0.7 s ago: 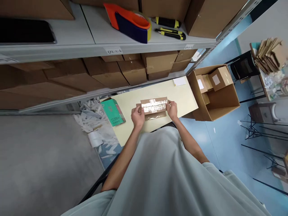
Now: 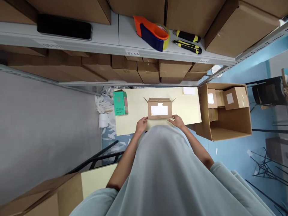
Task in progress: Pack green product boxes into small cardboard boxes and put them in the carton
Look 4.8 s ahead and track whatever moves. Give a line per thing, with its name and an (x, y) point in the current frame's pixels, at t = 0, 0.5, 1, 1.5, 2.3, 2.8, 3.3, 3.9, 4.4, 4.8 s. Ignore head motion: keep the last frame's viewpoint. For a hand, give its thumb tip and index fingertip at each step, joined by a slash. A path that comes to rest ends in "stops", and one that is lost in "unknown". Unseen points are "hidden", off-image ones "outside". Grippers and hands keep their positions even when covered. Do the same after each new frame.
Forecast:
small brown cardboard box: (160, 109) (159, 105) (160, 110) (160, 111) (160, 112) (131, 139) (90, 215) outside outside outside
large cardboard box of crumpled paper: (50, 197) (50, 197) (50, 197) (50, 197) (50, 197) (50, 197) (50, 197) (50, 197) (50, 197) outside
left hand: (146, 120)/(148, 116) (147, 111)/(144, 107) (149, 119)/(138, 113) (155, 120)/(154, 121) (153, 123)/(153, 116) (132, 154)/(124, 147) outside outside outside outside
right hand: (167, 118)/(171, 116) (171, 110)/(172, 105) (178, 113)/(178, 109) (169, 106)/(165, 102) (168, 102)/(166, 102) (134, 126)/(132, 123) (77, 204)/(77, 202) (66, 210)/(67, 212) outside outside

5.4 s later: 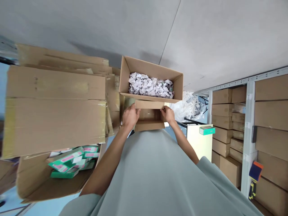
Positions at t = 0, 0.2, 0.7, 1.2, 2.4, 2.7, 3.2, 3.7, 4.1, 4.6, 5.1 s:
crumpled white paper ball: hidden hidden hidden hidden hidden hidden hidden (162, 107) (157, 110) stops
left hand: (138, 110)/(136, 106) (138, 112)/(137, 110) (144, 103)/(138, 90) (142, 98)/(145, 93) (144, 99)/(145, 98) (140, 102)/(143, 100) stops
right hand: (161, 110)/(162, 109) (161, 112)/(162, 112) (165, 106)/(164, 104) (163, 106)/(163, 103) (165, 106)/(165, 108) (169, 102)/(167, 102) (163, 94)/(161, 90) (165, 108)/(164, 107) (161, 99)/(160, 98) (152, 94)/(154, 91) (157, 112)/(157, 109)

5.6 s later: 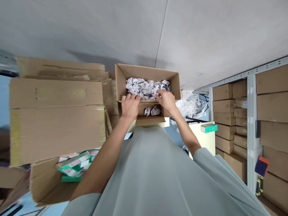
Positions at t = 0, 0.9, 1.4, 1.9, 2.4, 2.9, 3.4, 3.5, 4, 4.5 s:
small brown cardboard box: (150, 113) (150, 113) (150, 113) (150, 113) (151, 116) (177, 138) (196, 154) (200, 156) (205, 153) (210, 157)
crumpled white paper ball: (155, 111) (155, 111) (155, 111) (155, 111) (160, 117) (180, 142) (197, 158) (201, 160) (208, 160) (208, 160)
crumpled white paper ball: (148, 112) (148, 112) (148, 112) (148, 112) (152, 116) (175, 136) (195, 151) (199, 153) (205, 153) (205, 153)
left hand: (139, 103)/(141, 101) (139, 103)/(141, 101) (139, 104)/(141, 101) (142, 114)/(129, 103) (134, 120)/(130, 117) (165, 134)/(165, 132) (191, 147)/(190, 144) (196, 149)/(195, 146) (204, 146)/(204, 144) (210, 139)/(212, 135)
right hand: (156, 95)/(155, 94) (150, 93)/(148, 91) (158, 94)/(157, 94) (167, 109)/(169, 107) (170, 120)/(169, 120) (188, 153)/(186, 154) (202, 171)/(200, 172) (206, 173)/(204, 173) (212, 170)/(210, 170) (218, 172)/(214, 170)

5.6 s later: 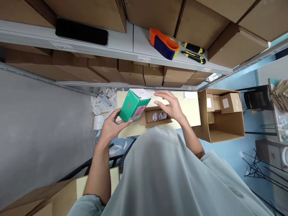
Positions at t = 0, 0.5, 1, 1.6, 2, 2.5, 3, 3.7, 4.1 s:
small brown cardboard box: (156, 117) (156, 117) (156, 117) (156, 115) (157, 116) (157, 115) (134, 142) outside outside
green product box: (135, 106) (149, 111) (157, 113) (158, 115) (159, 115) (157, 115) (134, 142) outside outside
left hand: (133, 119)/(123, 108) (148, 124)/(140, 112) (150, 122)/(151, 111) (151, 121)/(153, 113) (152, 119)/(153, 112) (142, 121)/(139, 116) (117, 160)/(111, 153) outside outside
right hand: (154, 101)/(151, 96) (165, 107)/(161, 106) (170, 115)/(166, 103) (168, 116)/(166, 113) (169, 115)/(167, 113) (174, 113)/(172, 114) (152, 132)/(151, 132) (77, 214)/(78, 214) outside

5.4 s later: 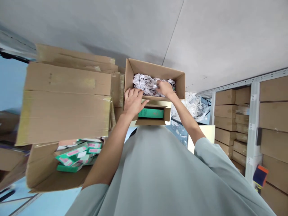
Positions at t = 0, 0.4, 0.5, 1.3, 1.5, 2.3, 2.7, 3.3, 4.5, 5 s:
small brown cardboard box: (152, 114) (152, 114) (152, 114) (152, 114) (152, 114) (152, 114) (151, 115) (183, 138) (214, 162) (214, 162)
green product box: (151, 113) (151, 113) (151, 113) (151, 113) (151, 113) (151, 113) (149, 114) (183, 140) (225, 169) (225, 169)
crumpled white paper ball: (157, 86) (159, 114) (159, 114) (153, 110) (153, 110) (153, 110) (153, 112) (181, 135) (207, 156) hidden
crumpled white paper ball: hidden hidden hidden hidden hidden (160, 111) (159, 112) (186, 139) hidden hidden
left hand: (148, 100)/(147, 92) (147, 101)/(146, 92) (147, 101)/(146, 92) (145, 102)/(145, 93) (146, 101)/(145, 92) (134, 113)/(130, 103) (136, 118)/(134, 120) (171, 133)/(170, 133) (210, 154)/(211, 152) (208, 156)/(210, 154)
right hand: (157, 88)/(156, 86) (161, 116)/(160, 114) (161, 116)/(160, 114) (156, 92)/(156, 86) (160, 89)/(159, 82) (169, 117)/(171, 112) (169, 120)/(168, 120) (191, 149)/(188, 149) (210, 163)/(208, 159) (208, 160)/(207, 157)

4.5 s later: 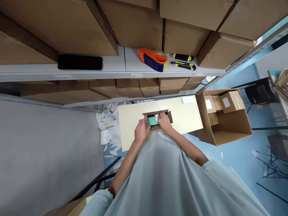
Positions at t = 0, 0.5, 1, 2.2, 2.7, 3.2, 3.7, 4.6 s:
orange and blue tape dispenser: (153, 60) (153, 60) (153, 60) (153, 60) (153, 60) (153, 60) (147, 58) (154, 116)
left hand: (149, 125)/(148, 120) (152, 126)/(151, 121) (153, 129)/(155, 126) (146, 122)/(148, 116) (148, 123)/(150, 123) (146, 123)/(148, 126) (149, 78)/(153, 80) (153, 126)/(153, 125)
right hand: (161, 120)/(159, 118) (159, 120)/(158, 119) (162, 122)/(161, 122) (168, 119)/(167, 112) (168, 118)/(167, 118) (167, 119)/(166, 120) (151, 65)/(154, 60) (153, 124)/(153, 120)

